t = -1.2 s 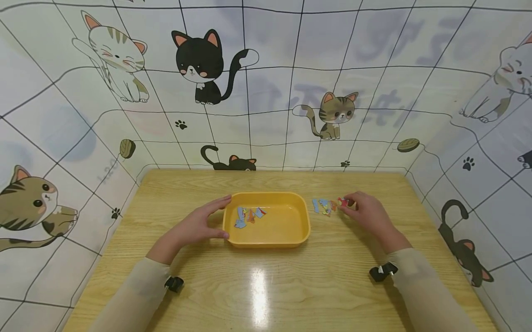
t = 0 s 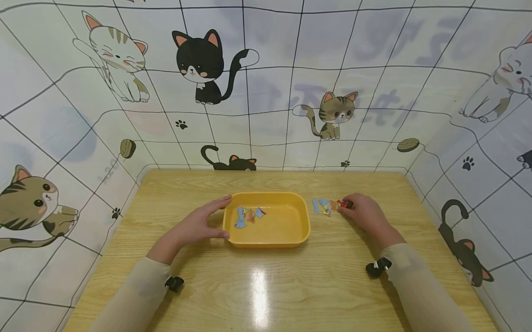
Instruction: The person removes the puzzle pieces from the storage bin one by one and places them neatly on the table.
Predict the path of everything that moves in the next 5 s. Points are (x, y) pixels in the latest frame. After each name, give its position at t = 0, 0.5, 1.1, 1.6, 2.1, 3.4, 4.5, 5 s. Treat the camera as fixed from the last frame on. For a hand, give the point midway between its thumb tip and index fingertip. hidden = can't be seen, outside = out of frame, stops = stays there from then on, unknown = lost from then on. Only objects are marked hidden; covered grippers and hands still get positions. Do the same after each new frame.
blue puzzle piece with dark red edge: (260, 213) (260, 213) (260, 213) (260, 213) (260, 213) (260, 214) (270, 213) (279, 208)
right hand: (344, 207) (344, 207) (333, 198) (293, 205) (266, 213) (263, 217) (272, 216) (280, 211)

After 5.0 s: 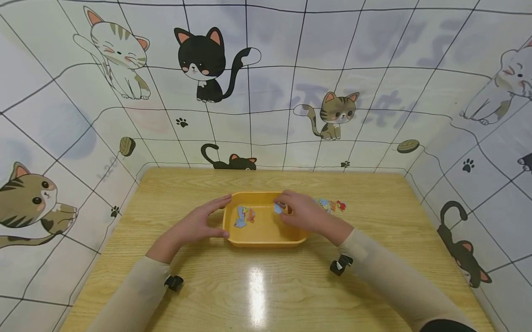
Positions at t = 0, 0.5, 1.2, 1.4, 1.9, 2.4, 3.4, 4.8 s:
blue puzzle piece with dark red edge: (279, 207) (299, 203) (328, 200) (337, 198) (350, 201) (354, 202) (352, 204) (352, 206)
right hand: (281, 210) (300, 205) (330, 200) (337, 199) (351, 201) (356, 203) stops

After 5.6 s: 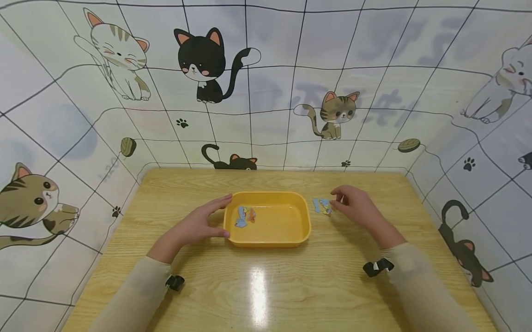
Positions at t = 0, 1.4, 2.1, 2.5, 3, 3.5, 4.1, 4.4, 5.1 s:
orange and pink puzzle piece: (251, 215) (251, 215) (252, 215) (251, 215) (251, 215) (258, 219) (274, 214) (286, 210) (312, 202)
right hand: (335, 199) (260, 214) (255, 217) (254, 217) (254, 216) (260, 222) (276, 213) (288, 210) (314, 202)

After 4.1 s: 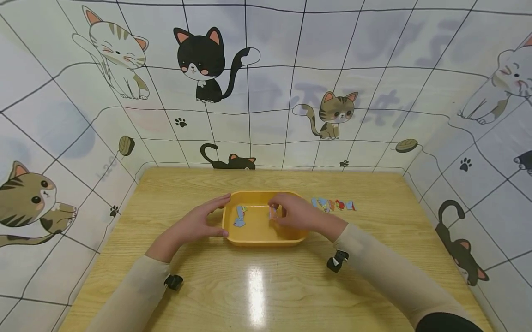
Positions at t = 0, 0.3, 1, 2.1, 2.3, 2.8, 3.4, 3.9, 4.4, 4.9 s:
orange and pink puzzle piece: (273, 214) (284, 209) (311, 201) (348, 198) (352, 200) (359, 202) (360, 205) stops
right hand: (274, 213) (287, 209) (313, 201) (351, 198) (354, 199) (361, 200) (363, 205) (362, 206) (362, 206) (357, 201)

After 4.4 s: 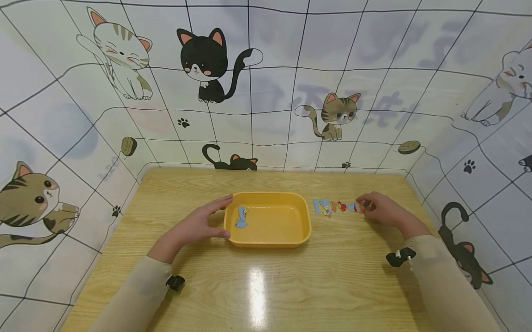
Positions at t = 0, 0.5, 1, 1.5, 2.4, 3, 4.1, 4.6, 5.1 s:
light blue puzzle piece: (241, 223) (241, 223) (241, 223) (241, 223) (241, 223) (240, 224) (241, 224) (247, 218) (265, 212)
right hand: (364, 208) (360, 202) (319, 197) (278, 210) (246, 223) (243, 226) (245, 225) (251, 221) (269, 214)

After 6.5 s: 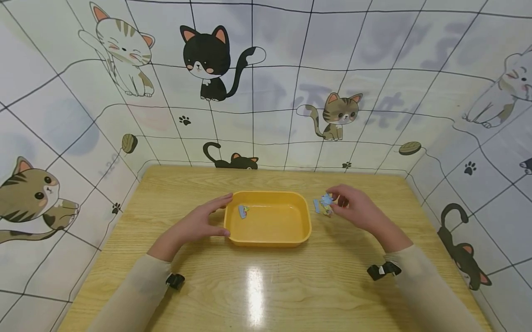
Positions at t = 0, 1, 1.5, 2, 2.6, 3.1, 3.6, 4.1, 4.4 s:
light blue puzzle piece: (327, 199) (364, 198) (370, 202) (372, 205) (371, 206) (370, 207) (370, 206) (369, 207) hidden
right hand: (332, 200) (368, 199) (374, 201) (377, 205) (375, 206) (374, 206) (374, 207) (373, 205) (359, 199)

